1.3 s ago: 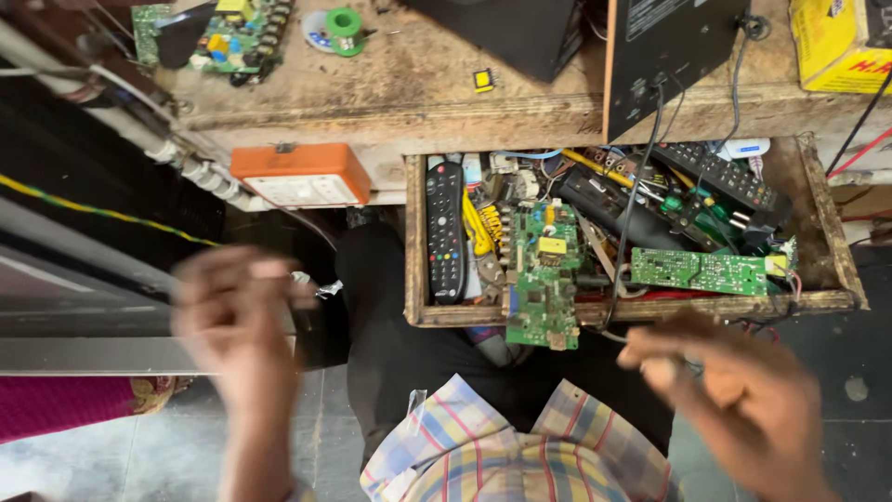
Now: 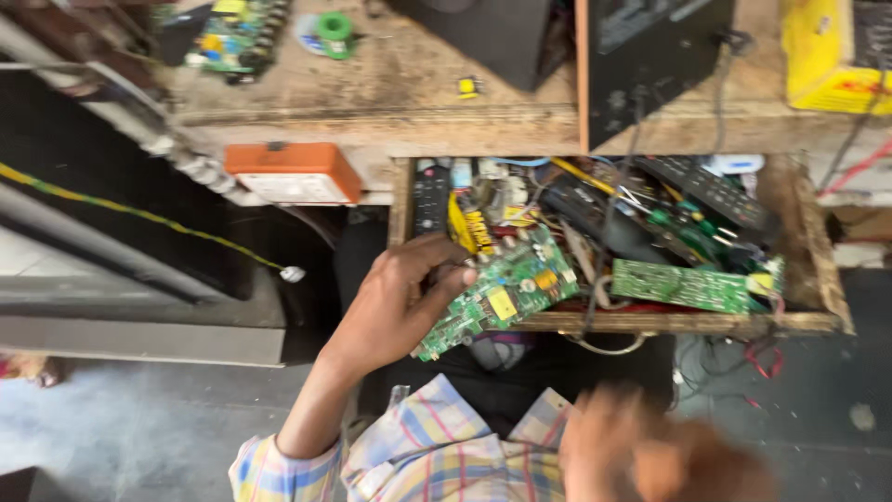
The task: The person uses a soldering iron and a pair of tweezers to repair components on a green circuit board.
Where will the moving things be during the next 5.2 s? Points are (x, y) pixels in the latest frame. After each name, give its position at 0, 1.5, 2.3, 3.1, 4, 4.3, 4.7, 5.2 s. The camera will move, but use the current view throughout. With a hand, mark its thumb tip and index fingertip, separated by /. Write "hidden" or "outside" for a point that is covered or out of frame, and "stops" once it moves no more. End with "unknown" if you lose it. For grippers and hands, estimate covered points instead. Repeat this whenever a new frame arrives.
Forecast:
green circuit board with blue VGA port and yellow transformer: (491, 297) (460, 281) (460, 281) (453, 292) (453, 297) (448, 303) stops
metal tweezers: (581, 258) (581, 258) (588, 240) (516, 384) (405, 321) (400, 339) (401, 347) (389, 349)
left hand: (468, 272)/(460, 264) (435, 258)/(435, 235) (456, 328)/(451, 243) (513, 434)/(520, 412) (427, 319)/(429, 322) (423, 338)/(428, 328) (425, 345)/(428, 333) (413, 348)/(421, 335)
right hand: (583, 418)/(577, 378) (576, 354)/(557, 325) (606, 294)/(606, 279) (541, 453)/(544, 440) (529, 350)/(537, 307) (516, 341)/(529, 297) stops

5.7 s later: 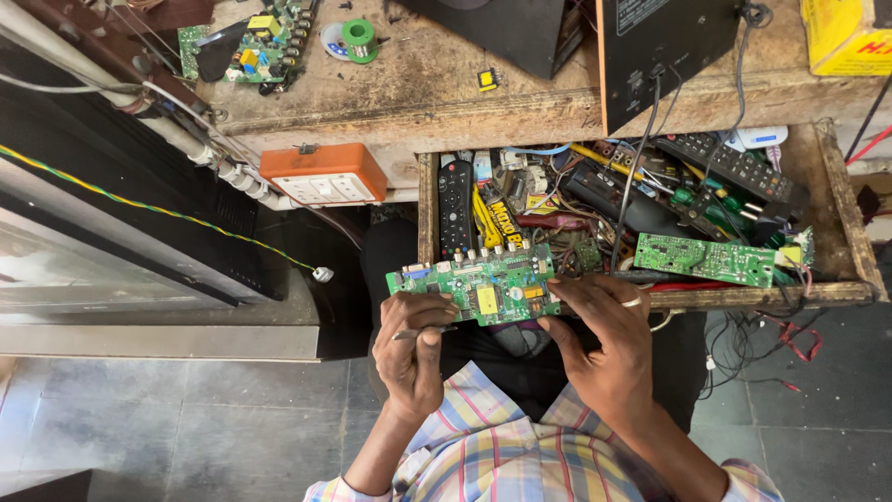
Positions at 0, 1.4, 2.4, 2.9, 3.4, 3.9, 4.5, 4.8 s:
left hand: (438, 326)/(442, 327) (431, 322)/(448, 313) (420, 334)/(429, 333) (418, 342)/(442, 328) (418, 340)/(439, 325) stops

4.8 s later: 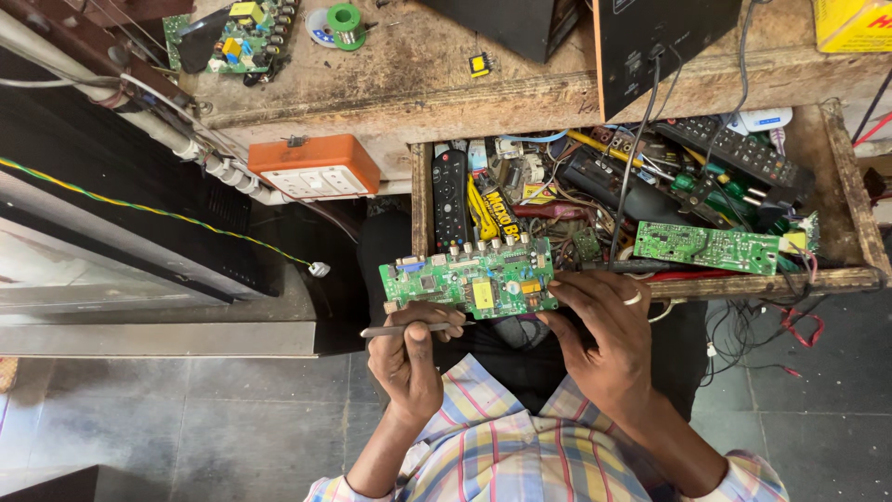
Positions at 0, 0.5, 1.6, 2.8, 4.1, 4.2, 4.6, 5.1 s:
green circuit board with blue VGA port and yellow transformer: (468, 283) (470, 281) (483, 246) (479, 291) stops
metal tweezers: (411, 329) (411, 328) (339, 303) (367, 309) (540, 369) (543, 368) (519, 374) (420, 293)
left hand: (417, 329)/(440, 316) (419, 328)/(439, 315) (331, 303)/(361, 287) (415, 304)/(382, 338) (538, 378)/(513, 371) (537, 376)/(512, 369) (520, 378)/(497, 368) (438, 289)/(457, 300)
right hand: (543, 314)/(554, 286) (543, 313)/(554, 283) (564, 227)/(564, 231) (566, 309)/(558, 296) (563, 318)/(559, 296) (564, 321)/(559, 297) (566, 317)/(558, 298) (555, 313)/(554, 292)

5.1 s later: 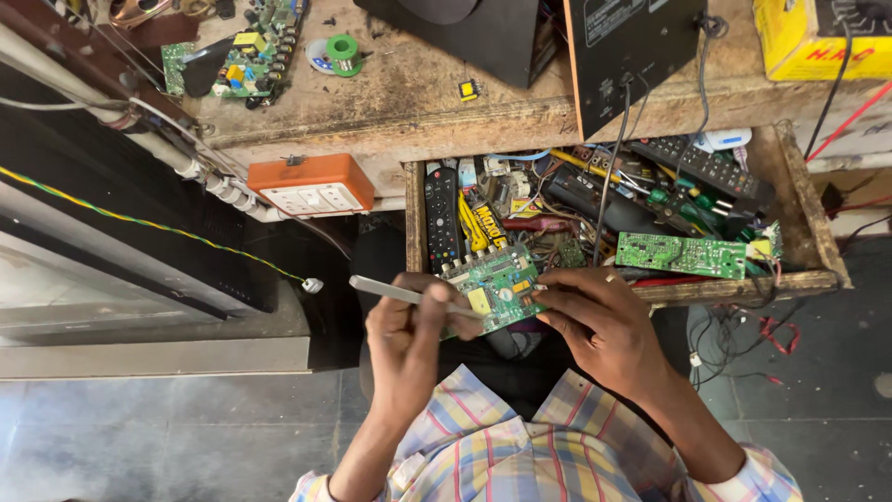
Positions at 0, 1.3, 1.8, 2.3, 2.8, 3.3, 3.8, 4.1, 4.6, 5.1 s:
green circuit board with blue VGA port and yellow transformer: (471, 296) (474, 295) (489, 285) (436, 350) (414, 404) (397, 396) (403, 391) (408, 382) stops
metal tweezers: (414, 297) hidden hidden (403, 383) (395, 415) (390, 411) (383, 361) (402, 356) stops
soldering iron with black handle: hidden outside outside outside (724, 297) (556, 386) (556, 385) (554, 374) stops
left hand: (431, 293)/(449, 303) (441, 295)/(448, 272) (483, 325)/(481, 266) (451, 376)/(411, 343) (422, 425)/(400, 394) (407, 416)/(410, 385) (420, 421)/(390, 352) (424, 414)/(408, 348) stops
right hand: (542, 316)/(541, 296) outside outside (817, 208)/(862, 185) (597, 360)/(594, 337) (586, 387)/(572, 371) (588, 381)/(572, 363) (581, 374)/(570, 355) (575, 378)/(566, 359) (576, 374)/(562, 357)

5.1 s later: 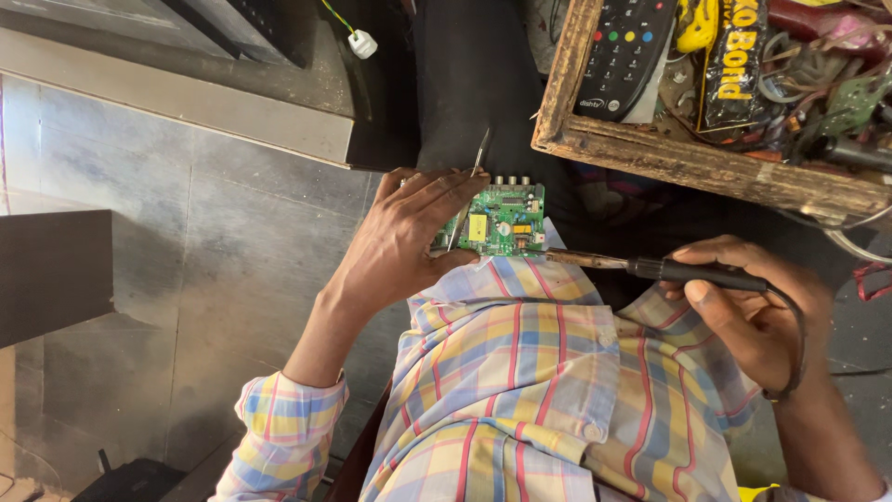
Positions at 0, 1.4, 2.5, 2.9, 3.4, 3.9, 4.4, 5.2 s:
green circuit board with blue VGA port and yellow transformer: (472, 219) (475, 215) (470, 212) (508, 190) (568, 124) (654, 29) (854, 92) (802, 81)
metal tweezers: (470, 188) (466, 190) (452, 180) (491, 136) (556, 79) outside (650, 7) (647, 38)
soldering iron with black handle: (652, 268) (653, 244) (654, 238) outside hidden hidden hidden hidden
left hand: (478, 263)/(482, 177) (481, 263)/(478, 173) (477, 258)/(462, 168) (504, 222)/(503, 129) unknown
right hand: (696, 284)/(685, 258) (706, 219)/(689, 261) (696, 218)/(692, 244) outside unknown

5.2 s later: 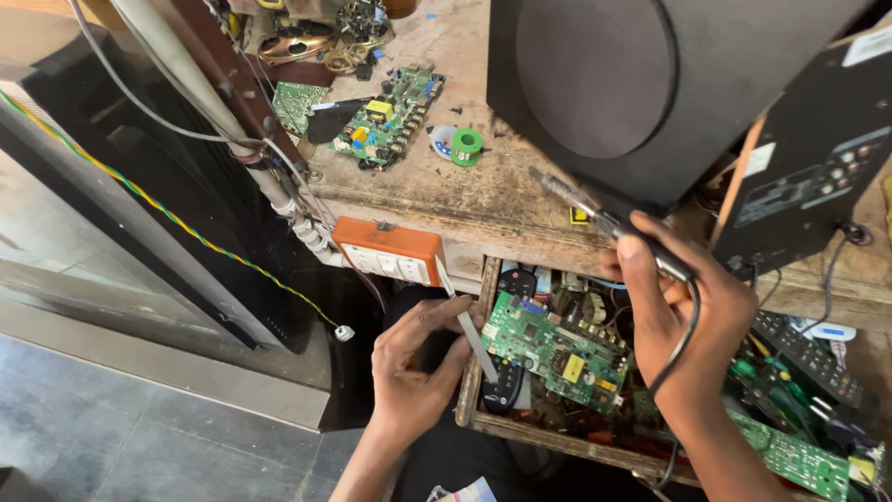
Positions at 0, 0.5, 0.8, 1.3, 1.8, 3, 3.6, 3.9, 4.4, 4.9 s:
green circuit board with blue VGA port and yellow transformer: (557, 351) (557, 351) (557, 351) (557, 351) (552, 334) (543, 340) (496, 361) (510, 386) (517, 370) (515, 370)
metal tweezers: (471, 335) (451, 370) (441, 335) (416, 330) (523, 360) (577, 289) (546, 295) (540, 304) (463, 383) (434, 443)
soldering iron with black handle: (616, 227) (587, 210) (586, 207) (585, 197) (731, 447) (760, 463) (739, 490) outside outside outside
left hand: (473, 338)/(465, 296) (452, 355)/(457, 338) (460, 351)/(455, 344) (451, 339)/(450, 340) (540, 366)/(541, 359) (574, 307)/(575, 293) (544, 322)/(533, 315) (548, 326)/(534, 333) (482, 383)/(482, 392) (486, 433)/(483, 432)
right hand: (631, 244)/(634, 218) (604, 224)/(605, 203) (604, 220)/(604, 202) (608, 207)/(608, 186) (782, 462)/(763, 435) (825, 495)/(798, 467) outside outside outside outside

